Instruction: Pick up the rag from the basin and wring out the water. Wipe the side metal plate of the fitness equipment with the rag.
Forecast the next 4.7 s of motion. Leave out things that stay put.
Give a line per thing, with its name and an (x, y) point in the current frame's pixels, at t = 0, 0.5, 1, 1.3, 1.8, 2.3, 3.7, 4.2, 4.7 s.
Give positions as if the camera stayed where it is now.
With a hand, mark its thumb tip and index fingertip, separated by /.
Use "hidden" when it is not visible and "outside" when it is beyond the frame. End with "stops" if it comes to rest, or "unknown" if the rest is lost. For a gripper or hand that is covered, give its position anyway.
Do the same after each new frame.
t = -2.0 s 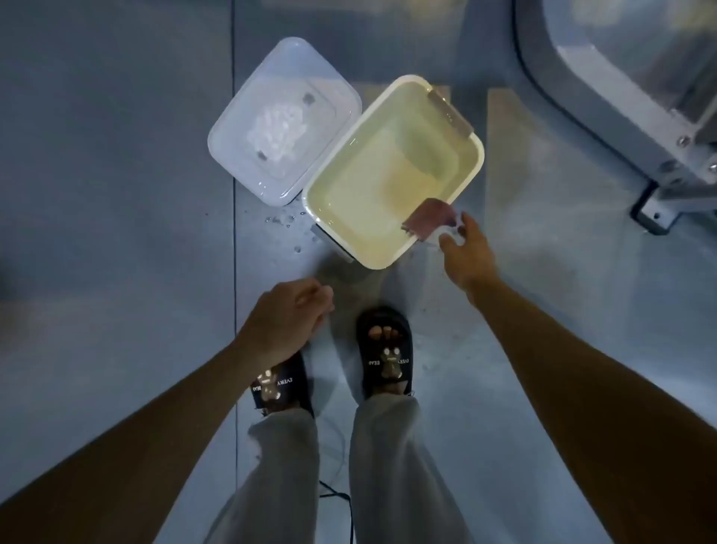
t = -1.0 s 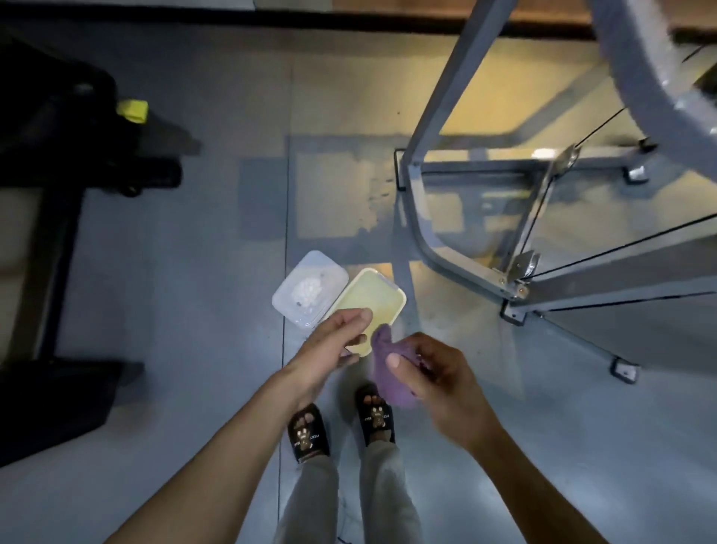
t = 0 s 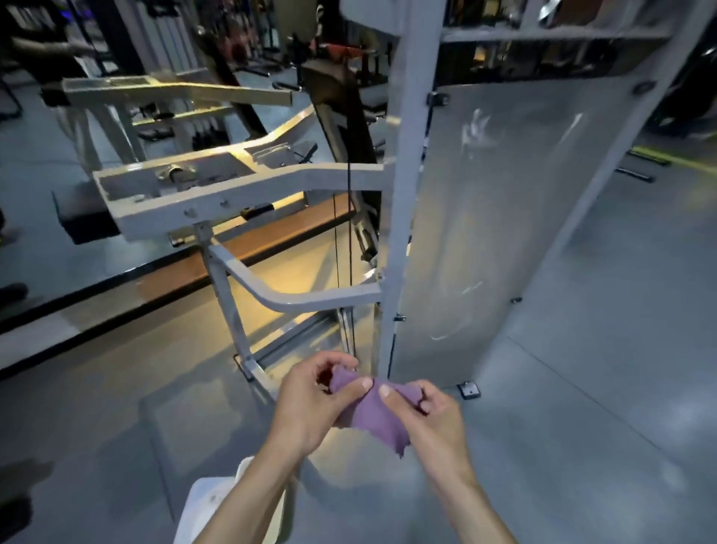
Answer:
purple rag: (376, 409) (517, 333) (548, 230) (576, 205) (635, 141) (632, 101) (643, 79) (660, 80) (666, 84)
left hand: (369, 384)/(356, 369) (511, 328)/(508, 300) (532, 236)/(547, 221) (551, 210)/(571, 192) (584, 155)/(606, 137) (560, 130)/(568, 105) (566, 130)/(570, 111) (569, 131)/(572, 115) (568, 132)/(566, 104)
right hand: (383, 394)/(393, 403) (517, 313)/(527, 336) (538, 231)/(538, 222) (562, 208)/(566, 210) (640, 136)/(639, 138) (623, 105)/(635, 92) (640, 81)/(642, 64) (655, 80)/(661, 68) (660, 82)/(672, 71)

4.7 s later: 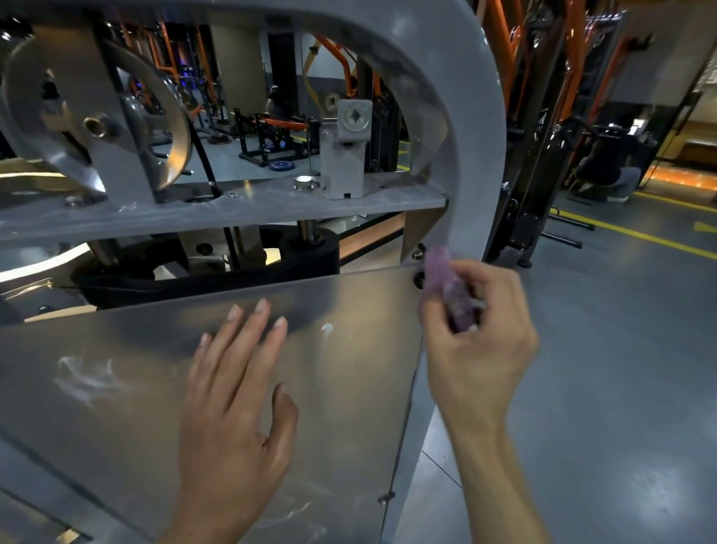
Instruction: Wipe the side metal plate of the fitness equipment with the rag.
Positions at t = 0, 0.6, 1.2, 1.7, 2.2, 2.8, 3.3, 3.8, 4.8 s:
purple rag: (448, 289) (372, 320) (378, 309) (348, 313) (355, 311) (370, 306) (305, 312) (254, 322) (240, 325)
left hand: (278, 382)/(276, 321) (276, 377)/(278, 321) (277, 378)/(278, 319) (271, 384)/(276, 319) (241, 399)/(249, 336) (218, 414)/(232, 353) (211, 416)/(231, 358) (189, 422)/(203, 364) (32, 468)/(58, 399)
right hand: (439, 282)/(452, 268) (367, 325)/(375, 304) (374, 313)/(384, 297) (347, 317)/(349, 296) (357, 311)/(359, 289) (372, 314)/(371, 293) (309, 314)/(304, 290) (258, 329)/(252, 300) (246, 332)/(241, 306)

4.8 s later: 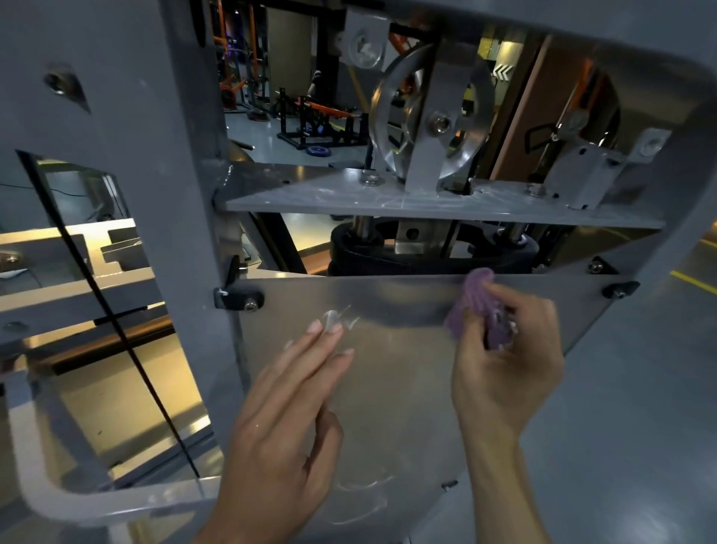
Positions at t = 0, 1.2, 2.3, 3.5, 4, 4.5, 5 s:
purple rag: (479, 308) (429, 318) (314, 324) (266, 303) (265, 306) (277, 299) (240, 308)
left hand: (330, 401)/(346, 347) (253, 404)/(275, 356) (241, 399)/(269, 373) (242, 390)/(266, 389) (235, 391)/(264, 391) (231, 388)/(262, 395) (244, 396)/(264, 382)
right hand: (480, 315)/(489, 292) (437, 327)/(439, 296) (321, 331)/(316, 297) (278, 306)/(248, 267) (292, 308)/(250, 283) (300, 296)/(261, 279) (259, 318)/(218, 284)

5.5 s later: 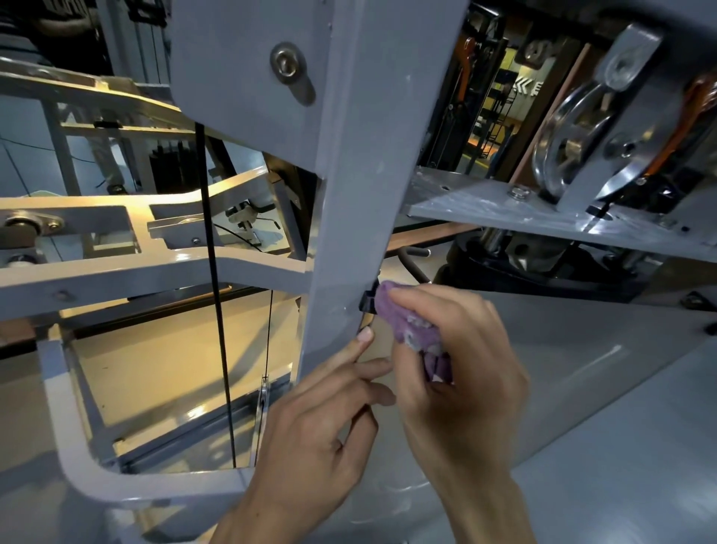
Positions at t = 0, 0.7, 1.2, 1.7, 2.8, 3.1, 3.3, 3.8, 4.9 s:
purple rag: (410, 329) (382, 341) (374, 330) (371, 349) (500, 335) (495, 328) (412, 338) (427, 346) (419, 356)
left hand: (363, 405)/(391, 399) (373, 409)/(394, 384) (374, 412)/(397, 391) (373, 416)/(395, 389) (378, 415)/(392, 430) (378, 417)/(389, 438) (375, 420)/(389, 445) (355, 432)/(377, 446) (370, 440)/(371, 362)
right hand: (415, 332)/(398, 293) (389, 354)/(373, 302) (370, 341)/(359, 292) (362, 357)/(359, 310) (502, 317)/(510, 321) (492, 320)/(513, 313) (409, 344)/(427, 327) (426, 343)/(444, 339) (416, 356)/(425, 334)

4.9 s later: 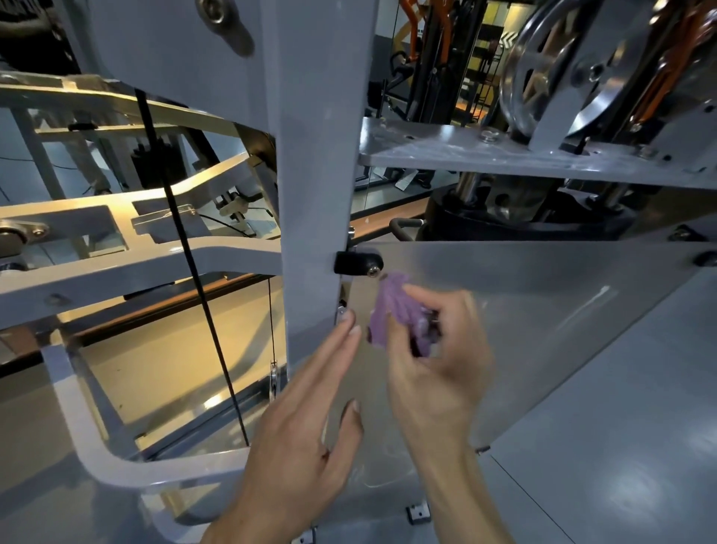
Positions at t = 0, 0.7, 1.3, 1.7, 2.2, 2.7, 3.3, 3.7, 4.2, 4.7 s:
purple rag: (402, 315) (439, 314) (366, 320) (378, 319) (448, 319) (435, 322) (389, 315) (467, 310) (503, 312) (533, 308)
left hand: (361, 401)/(354, 325) (367, 400)/(360, 316) (364, 393)/(327, 300) (362, 393)/(331, 302) (364, 394)/(341, 306) (362, 387)/(344, 307) (367, 389)/(345, 308) (382, 388)/(351, 309) (390, 396)/(372, 310) (390, 393)/(373, 311)
right hand: (399, 315)/(406, 292) (440, 322)/(444, 301) (365, 318)/(369, 296) (379, 317)/(384, 297) (439, 317)/(456, 298) (431, 321)/(438, 300) (399, 322)/(393, 296) (469, 312)/(470, 290) (501, 312)/(510, 298) (533, 305)/(538, 291)

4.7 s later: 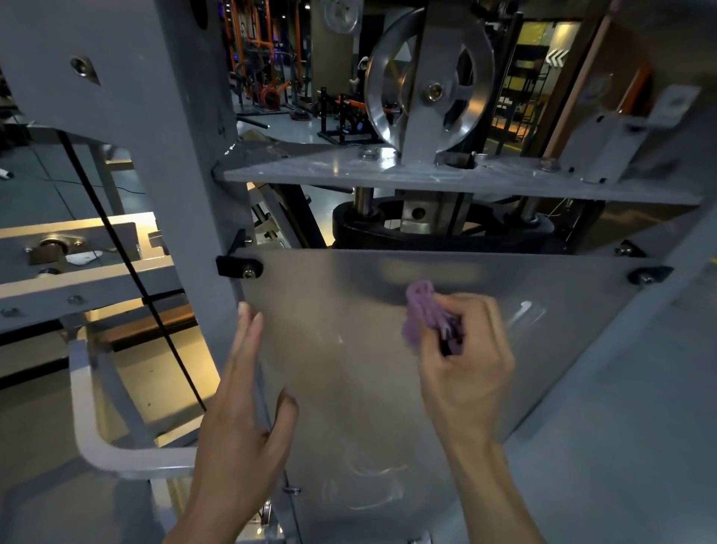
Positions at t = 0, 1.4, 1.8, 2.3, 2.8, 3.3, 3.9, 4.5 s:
purple rag: (430, 319) (487, 322) (513, 319) (492, 323) (513, 326) (540, 331) (622, 326) (602, 346)
left hand: (291, 393)/(259, 311) (320, 392)/(299, 321) (410, 385)/(414, 311) (425, 385)/(426, 307) (429, 384)/(427, 309) (435, 386)/(430, 312) stops
right hand: (431, 315)/(436, 302) (483, 326)/(492, 310) (503, 318)/(516, 305) (494, 328)/(498, 314) (510, 329)/(519, 315) (537, 325)/(543, 316) (617, 323)/(626, 309) (602, 330)/(608, 329)

